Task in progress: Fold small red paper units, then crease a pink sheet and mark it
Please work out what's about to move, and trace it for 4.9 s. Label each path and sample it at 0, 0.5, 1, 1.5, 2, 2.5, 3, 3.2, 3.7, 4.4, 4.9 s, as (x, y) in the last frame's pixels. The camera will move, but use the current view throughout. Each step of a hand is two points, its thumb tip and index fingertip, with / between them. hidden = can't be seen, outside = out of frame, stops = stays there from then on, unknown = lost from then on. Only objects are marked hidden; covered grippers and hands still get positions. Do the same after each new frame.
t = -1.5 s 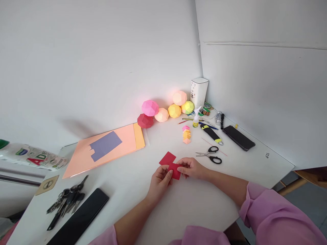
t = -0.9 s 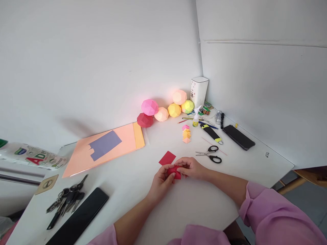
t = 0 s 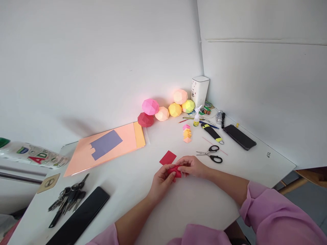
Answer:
left hand: (175, 172)/(175, 167) (176, 172)/(175, 168) (176, 172)/(175, 168) (175, 171)/(175, 170) (174, 170)/(175, 173) (174, 171)/(173, 176) (175, 172)/(176, 177) (174, 171)/(175, 172) (177, 172)/(173, 182) (169, 167)/(177, 174) (173, 168)/(174, 177)
right hand: (179, 169)/(176, 166) (178, 170)/(176, 168) (178, 170)/(176, 169) (178, 175)/(175, 171) (178, 173)/(177, 172) (178, 173)/(178, 173) (178, 174)/(179, 174) (178, 171)/(176, 167) (179, 169)/(180, 172) (183, 170)/(178, 175) (180, 175)/(176, 178)

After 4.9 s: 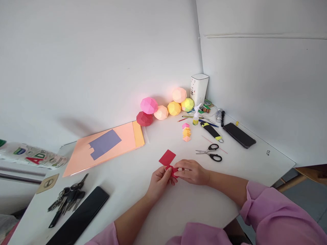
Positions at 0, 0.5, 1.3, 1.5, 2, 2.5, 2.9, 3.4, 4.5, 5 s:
small red paper: (173, 171) (174, 173) (174, 176) (174, 174) (175, 174) (174, 175) (174, 175) (175, 176) stops
left hand: (172, 167)/(173, 176) (172, 168)/(173, 177) (174, 169)/(176, 175) (175, 171)/(177, 173) (176, 174)/(179, 174) (173, 168)/(176, 172) (175, 171)/(176, 171) (176, 175)/(179, 169) (175, 175)/(175, 160) (175, 175)/(177, 163)

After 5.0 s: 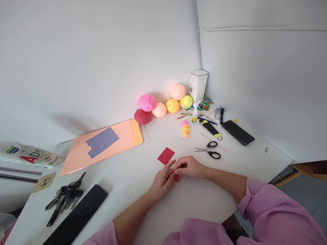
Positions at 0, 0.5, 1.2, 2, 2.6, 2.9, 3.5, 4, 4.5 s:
small red paper: (176, 175) (175, 168) stops
left hand: (174, 173)/(176, 160) (176, 171)/(178, 174) (175, 171)/(178, 174) (174, 170)/(169, 176) (173, 169)/(170, 175) (171, 166)/(170, 168) (170, 165)/(171, 165) (172, 167)/(173, 163) (174, 171)/(174, 163)
right hand: (175, 172)/(177, 174) (175, 165)/(178, 167) (175, 165)/(178, 168) (179, 172)/(182, 172) (176, 171)/(179, 170) (177, 167)/(179, 171) (178, 169)/(176, 173) (176, 168)/(175, 169) (177, 172)/(174, 161)

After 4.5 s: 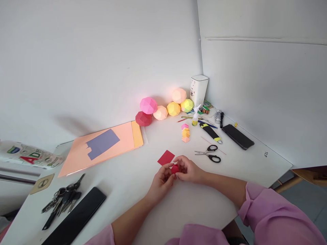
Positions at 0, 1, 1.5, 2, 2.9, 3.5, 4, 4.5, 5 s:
small red paper: (175, 169) (177, 172) (173, 166) (172, 168) (175, 170) (176, 173) (174, 169) (173, 166) (185, 143)
left hand: (174, 174)/(174, 166) (173, 170)/(171, 174) (170, 167)/(173, 166) (172, 170)/(173, 165) (175, 175)/(176, 167) (175, 174)/(179, 171) (170, 167)/(174, 165) (170, 167)/(174, 169) (175, 172)/(179, 170)
right hand: (177, 176)/(174, 164) (177, 178)/(178, 172) (179, 171)/(170, 166) (176, 174)/(171, 174) (177, 175)/(180, 167) (181, 178)/(177, 171) (179, 171)/(174, 173) (179, 165)/(177, 166) (190, 141)/(189, 142)

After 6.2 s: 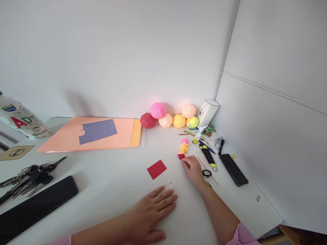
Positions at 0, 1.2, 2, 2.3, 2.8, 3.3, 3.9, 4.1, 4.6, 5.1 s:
small red paper: (157, 169) (168, 176) (169, 180) (169, 177) (166, 178) (163, 183) (164, 185) (163, 185) (162, 186) (163, 188)
left hand: (163, 239)/(180, 206) (164, 215)/(171, 188) (163, 209)/(169, 186) (163, 204)/(165, 185) (159, 194)/(163, 177) (159, 184)/(160, 177) (159, 183)/(161, 178) (159, 183)/(161, 178) (161, 183)/(161, 182) (160, 182)/(160, 184)
right hand: (184, 162)/(181, 162) (171, 176)/(171, 167) (171, 180)/(171, 178) (172, 178)/(172, 177) (171, 179)/(171, 179) (168, 188)/(166, 187) (168, 189)/(166, 188) (168, 189)/(166, 188) (168, 187)/(165, 188) (174, 189)/(165, 187)

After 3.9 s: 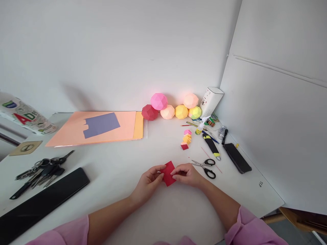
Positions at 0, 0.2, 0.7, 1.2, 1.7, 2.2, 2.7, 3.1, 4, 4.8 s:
left hand: (165, 172)/(166, 168) (165, 172)/(166, 168) (166, 172)/(166, 172) (166, 171)/(165, 173) (165, 172)/(167, 176) (169, 178)/(170, 179) (170, 179)/(169, 180) (169, 178)/(169, 180) (169, 179)/(170, 180) (171, 180)/(171, 181)

